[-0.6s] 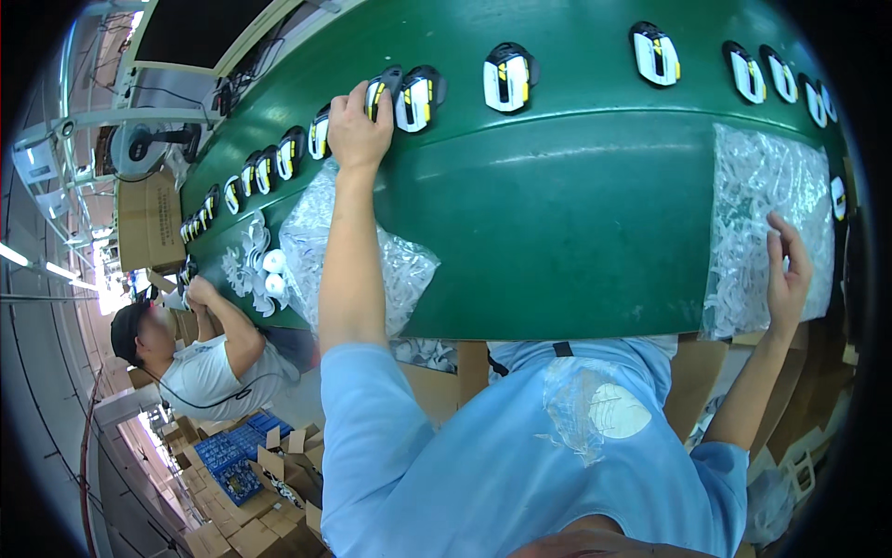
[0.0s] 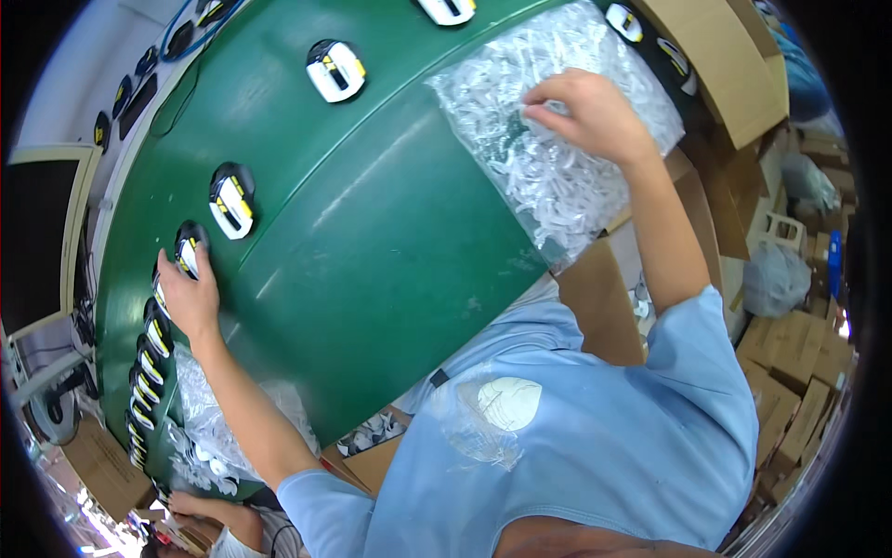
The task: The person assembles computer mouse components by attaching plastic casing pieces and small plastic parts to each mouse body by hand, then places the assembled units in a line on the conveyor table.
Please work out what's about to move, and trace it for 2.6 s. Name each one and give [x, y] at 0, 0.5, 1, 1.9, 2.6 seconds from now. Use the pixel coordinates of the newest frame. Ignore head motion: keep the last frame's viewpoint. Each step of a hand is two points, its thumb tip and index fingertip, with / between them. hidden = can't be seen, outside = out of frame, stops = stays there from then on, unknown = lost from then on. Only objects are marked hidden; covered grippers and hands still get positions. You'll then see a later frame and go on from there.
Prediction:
black, white and yellow computer mouse: [190, 251] [368, 243] [388, 234] [392, 236] [392, 227]
small translucent plastic part: hidden [540, 109] [401, 216] hidden hidden
left hand: [200, 243]/[160, 249] [374, 259]/[332, 208] [413, 253]/[375, 199] [407, 248]/[380, 203] [408, 238]/[382, 191]
right hand: [535, 103]/[533, 91] [532, 123]/[514, 93] [412, 218]/[405, 209] [455, 263]/[410, 236] [450, 271]/[402, 232]

